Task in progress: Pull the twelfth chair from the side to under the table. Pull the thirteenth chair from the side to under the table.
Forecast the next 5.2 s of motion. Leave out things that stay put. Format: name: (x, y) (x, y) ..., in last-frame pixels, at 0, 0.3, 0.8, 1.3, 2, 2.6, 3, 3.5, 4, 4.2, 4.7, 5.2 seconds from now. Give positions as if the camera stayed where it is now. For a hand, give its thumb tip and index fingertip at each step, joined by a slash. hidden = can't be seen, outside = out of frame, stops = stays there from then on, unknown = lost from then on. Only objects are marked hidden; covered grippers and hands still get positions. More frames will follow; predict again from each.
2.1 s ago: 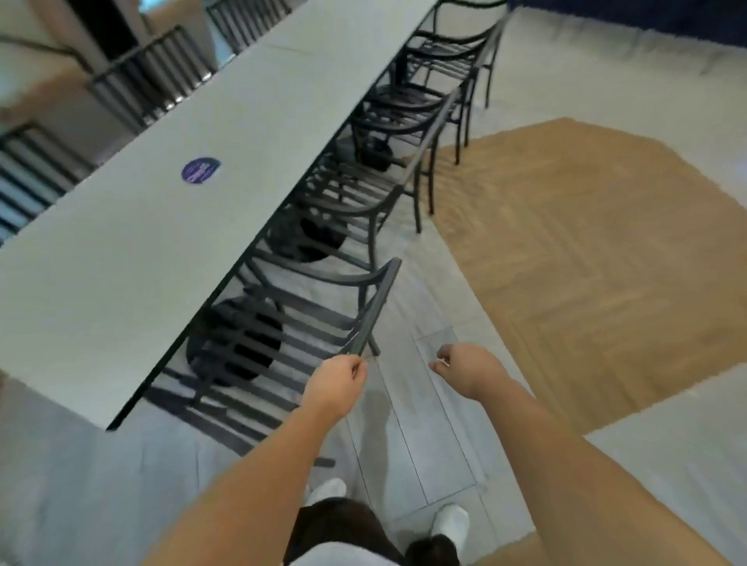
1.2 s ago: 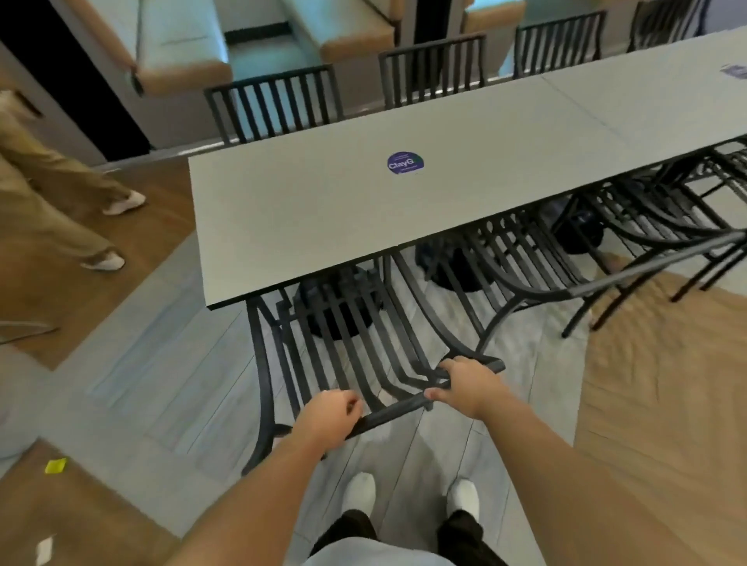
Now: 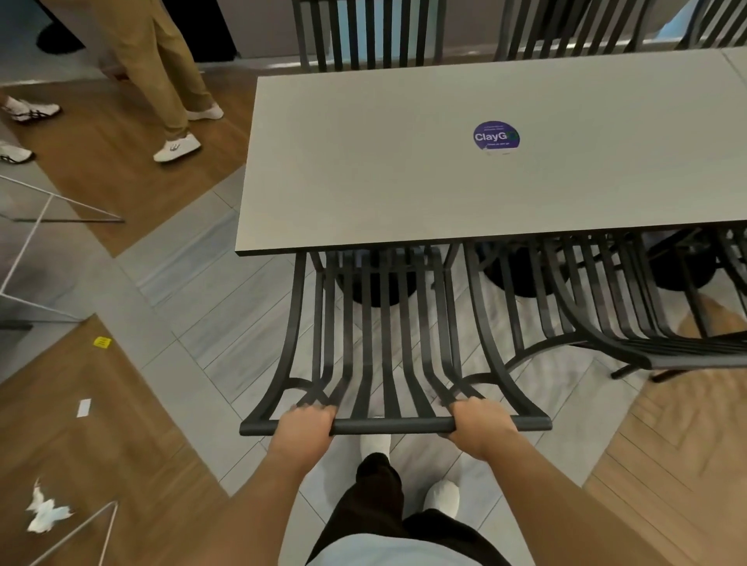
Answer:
black slatted metal armchair: (385, 350) (388, 339) (382, 327) (380, 328) (381, 321) stops
left hand: (328, 420)/(333, 411) (330, 402)/(335, 392) (322, 379)/(329, 371) (346, 389)/(336, 368) (451, 340)/(441, 343) (682, 372)/(659, 383) (746, 333)/(721, 343) outside/(726, 319) outside/(705, 334) outside/(710, 346) (722, 367)/(712, 350) (707, 355)/(698, 338)
right hand: (438, 429)/(455, 422) (436, 410)/(454, 403) (431, 382)/(446, 375) (426, 392)/(443, 380) (543, 347)/(545, 350) outside outside outside outside outside outside outside

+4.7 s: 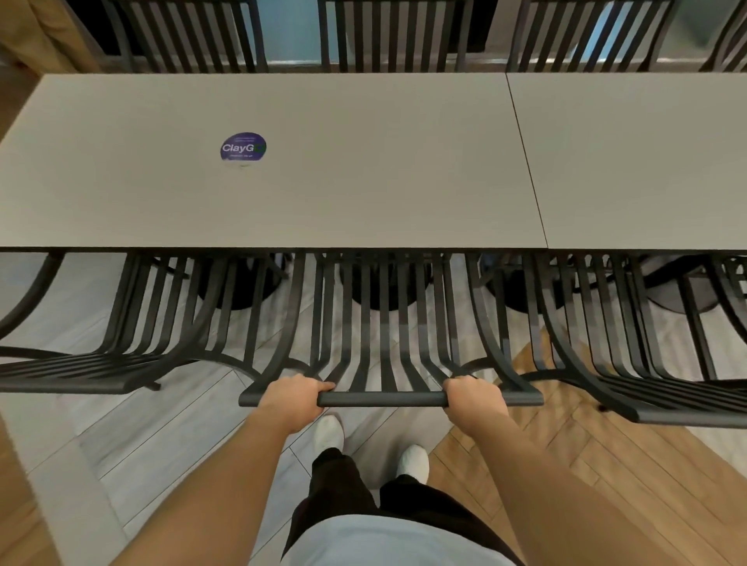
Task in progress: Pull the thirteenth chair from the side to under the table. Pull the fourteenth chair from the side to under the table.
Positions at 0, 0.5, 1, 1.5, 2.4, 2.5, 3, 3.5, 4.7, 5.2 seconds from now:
black slatted metal armchair: (385, 336) (389, 336) (390, 339) (385, 334) (358, 311) stops
left hand: (320, 395)/(337, 377) (317, 382)/(334, 364) (318, 381)/(338, 364) (365, 373)/(354, 354) (633, 378)/(611, 377) (672, 388)/(647, 387) (729, 366)/(704, 369) outside/(730, 359) (713, 413)/(706, 402) (698, 394)/(691, 383)
right hand: (447, 396)/(447, 392) (438, 387)/(441, 384) (441, 386)/(449, 384) (419, 388)/(444, 365) (734, 425)/(735, 438) outside outside outside outside outside

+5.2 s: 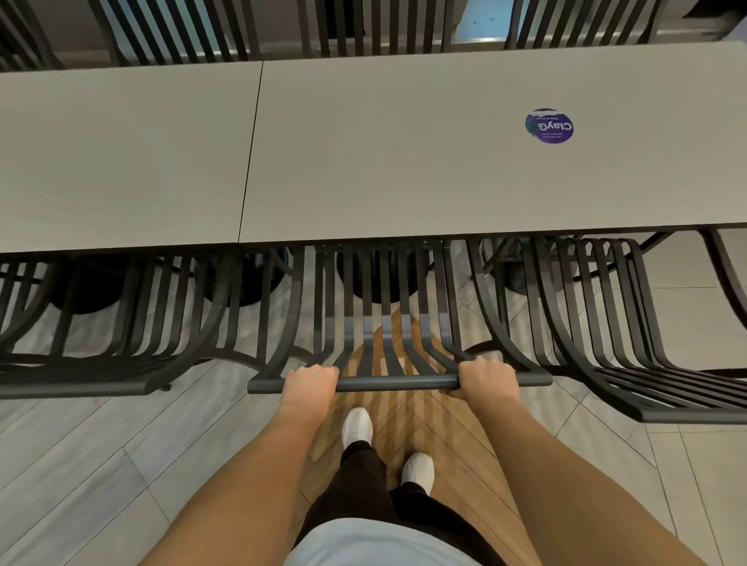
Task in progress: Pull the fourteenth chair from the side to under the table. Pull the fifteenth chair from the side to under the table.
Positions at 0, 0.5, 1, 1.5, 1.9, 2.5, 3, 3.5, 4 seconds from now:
black slatted metal armchair: (391, 323) (392, 322) (380, 313) stops
black slatted metal armchair: (624, 329) (624, 329) (624, 329) (624, 329) (624, 329) (600, 325) (591, 329) (601, 322) (594, 310)
left hand: (319, 383)/(331, 372) (362, 396)/(341, 372) (445, 350)/(434, 343) (618, 362)/(595, 356) (714, 381)/(686, 375) outside/(726, 396) (725, 419)/(708, 403) (733, 396)/(715, 384) (715, 364)/(701, 355)
right hand: (451, 381)/(466, 376) (438, 394)/(459, 383) (503, 349)/(515, 354) (701, 384)/(697, 387) outside outside outside outside outside

